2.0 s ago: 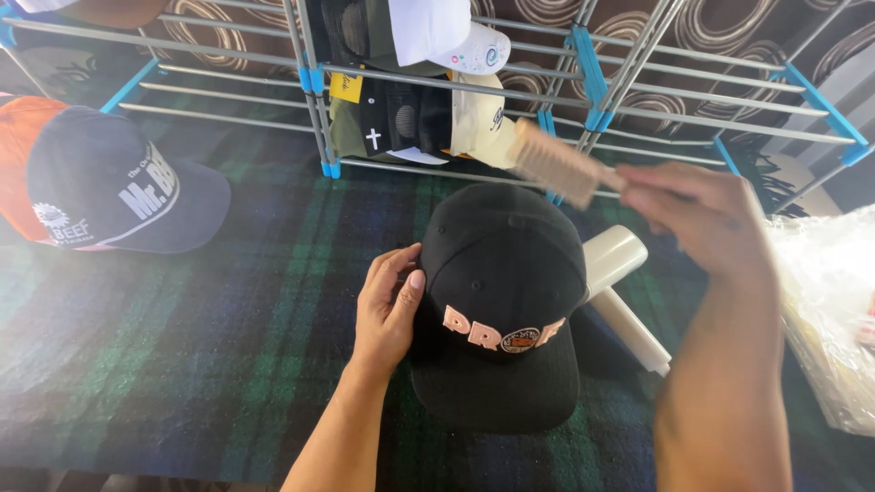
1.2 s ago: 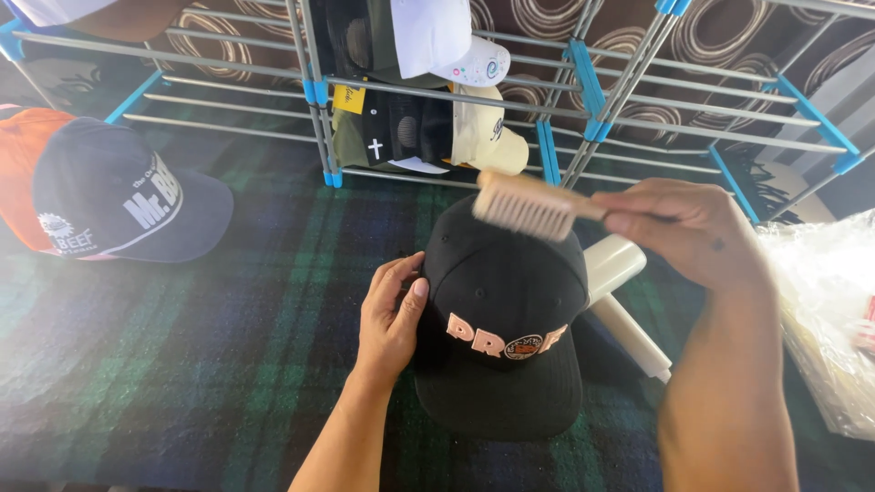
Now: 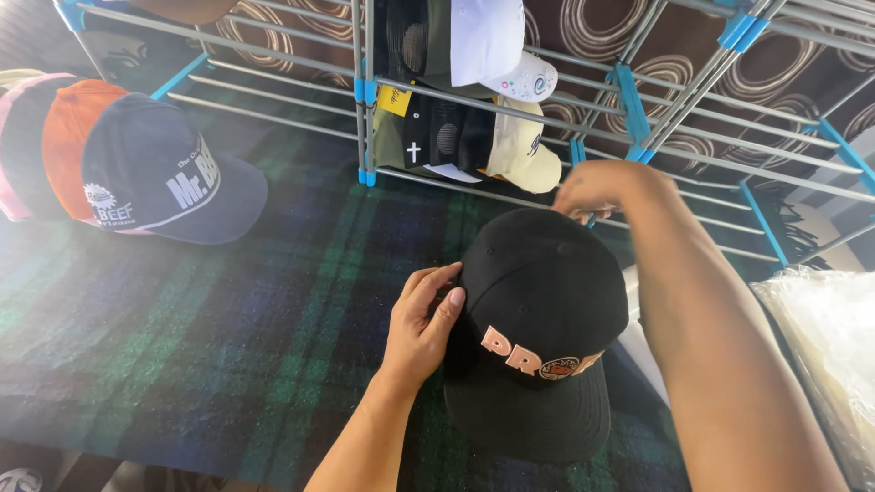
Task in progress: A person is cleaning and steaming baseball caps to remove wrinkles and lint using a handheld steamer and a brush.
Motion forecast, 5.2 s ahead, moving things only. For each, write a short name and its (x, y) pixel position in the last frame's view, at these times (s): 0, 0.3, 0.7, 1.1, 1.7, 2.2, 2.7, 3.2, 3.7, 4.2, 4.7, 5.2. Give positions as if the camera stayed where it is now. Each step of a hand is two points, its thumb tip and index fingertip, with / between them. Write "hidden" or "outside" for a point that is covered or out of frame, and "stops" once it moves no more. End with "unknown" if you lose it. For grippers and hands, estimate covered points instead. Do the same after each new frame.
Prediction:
wooden cleaning brush: (549, 210) (539, 209) (521, 194) (477, 235) (545, 239) (610, 243) (645, 217) (610, 263) (641, 264) (626, 344) (605, 217) (640, 303)
white handheld steamer: (633, 314) (633, 314) (633, 314) (633, 314) (633, 314) (633, 314) (633, 314) (633, 314) (633, 314) (633, 314) (633, 314) (659, 302)
right hand: (553, 225)/(554, 221) (610, 216)/(604, 202) (565, 196)/(565, 190) (519, 213)/(521, 218) (599, 250)/(594, 242) (627, 255)/(618, 247) (720, 279)/(705, 248) (669, 333)/(660, 308) (672, 343)/(666, 307) (623, 411)/(633, 370) (656, 259)/(643, 243) (627, 366)/(667, 348)

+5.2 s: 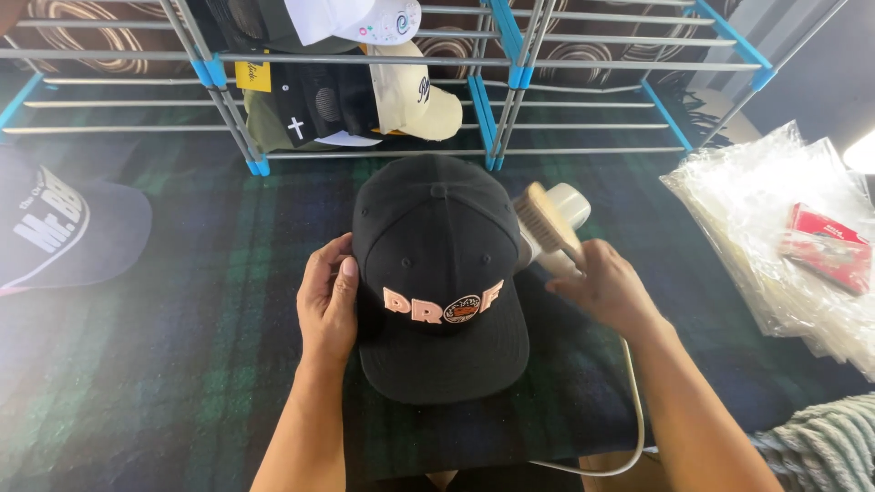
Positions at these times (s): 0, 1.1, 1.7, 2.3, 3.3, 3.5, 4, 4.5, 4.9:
wooden cleaning brush: (550, 224) (476, 158) (473, 160) (522, 243) (326, 182) (266, 291) (289, 235) (333, 227) (365, 237)
white handheld steamer: (563, 219) (628, 241) stops
left hand: (347, 261)/(347, 237) (347, 261)/(347, 238) (346, 259)/(346, 235) (343, 259)/(345, 237) (314, 257)/(325, 245) (161, 312)/(187, 294) (327, 306)/(334, 281) (328, 275)/(304, 232) (366, 314)/(369, 296)
right hand: (550, 287)/(583, 260) (536, 162)/(523, 174) (512, 184)/(507, 206) (534, 259)/(522, 247) (405, 219)/(348, 200) (335, 316)/(308, 286) (365, 416)/(339, 388) (528, 295)/(524, 283) (517, 292)/(512, 282)

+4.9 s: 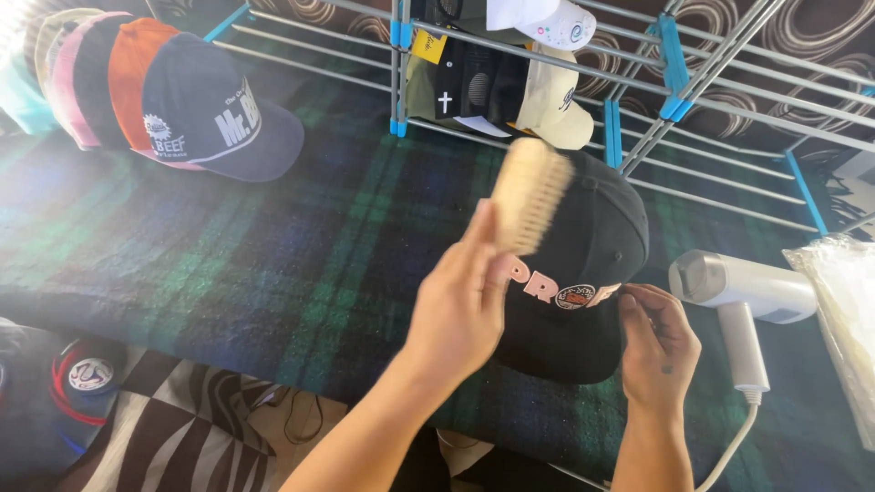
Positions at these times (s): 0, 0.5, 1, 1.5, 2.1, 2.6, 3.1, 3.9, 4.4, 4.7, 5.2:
wooden cleaning brush: (528, 200) (543, 194) (538, 173) (451, 232) (444, 214) (477, 191) (487, 184) (492, 177) (505, 157) (472, 161) (452, 201)
left hand: (507, 265)/(508, 253) (506, 262)/(495, 202) (481, 224)/(501, 183) (435, 238)/(436, 235) (421, 256)/(416, 219) (449, 211)/(455, 201) (462, 225)/(462, 191) (480, 171)/(483, 180) (466, 184)/(477, 173) (440, 188)/(445, 162) (432, 243)/(424, 213)
right hand: (628, 302)/(624, 291) (626, 302)/(621, 291) (623, 299)/(622, 288) (649, 258)/(652, 248) (657, 246)/(635, 242) (649, 245)/(626, 246) (654, 251)/(630, 249) (644, 245)/(621, 244) (642, 251)/(617, 246) (639, 256)/(615, 254) (639, 263)/(614, 259)

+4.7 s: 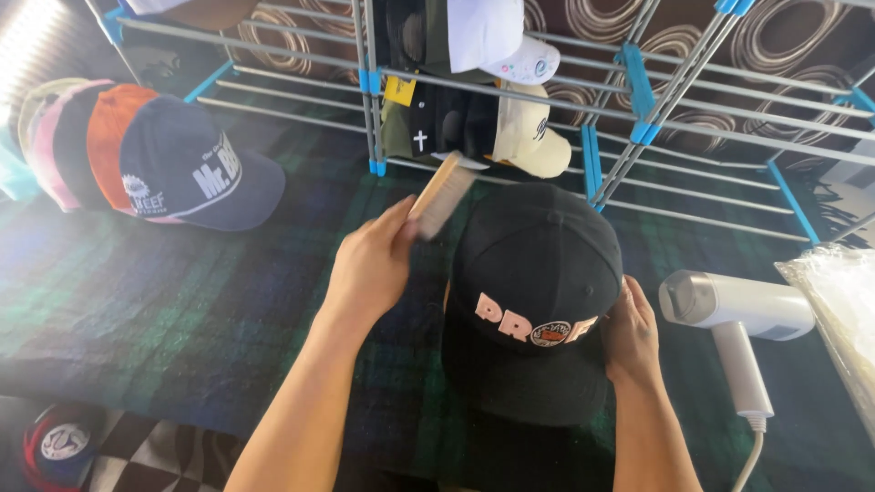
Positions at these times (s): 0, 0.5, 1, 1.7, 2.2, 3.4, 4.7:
wooden cleaning brush: (440, 197) (424, 238) (557, 194) (529, 165) (455, 200) (561, 172) (529, 258)
left hand: (409, 226)/(415, 200) (404, 282)/(397, 251) (495, 196)/(528, 174) (487, 154)/(502, 149) (418, 207)/(428, 210) (488, 379)/(487, 348) (454, 372)/(462, 326)
right hand: (619, 281)/(596, 280) (620, 288)/(596, 285) (617, 276)/(597, 271) (617, 272)/(594, 271) (649, 270)/(640, 266) (619, 194)/(606, 169) (587, 333)/(565, 279)

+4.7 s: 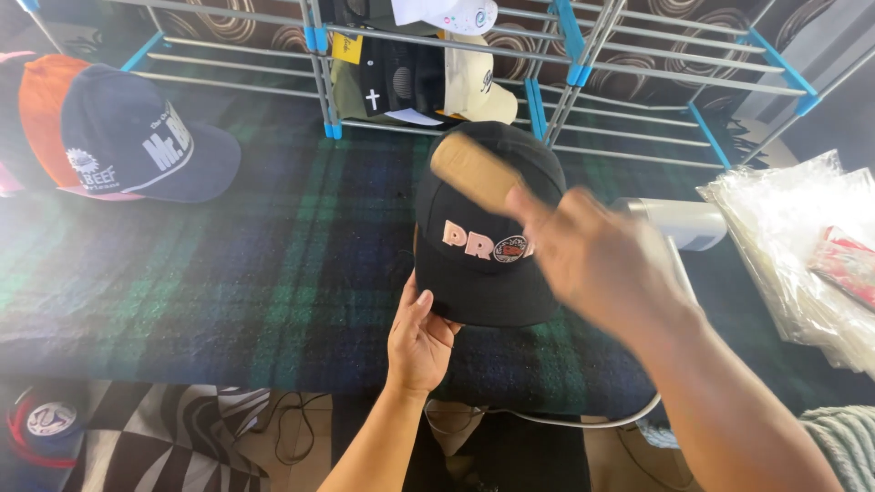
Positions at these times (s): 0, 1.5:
wooden cleaning brush: (481, 175) (453, 236)
left hand: (428, 294)/(431, 258) (366, 296)/(431, 262)
right hand: (536, 233)/(513, 190) (523, 262)/(482, 251)

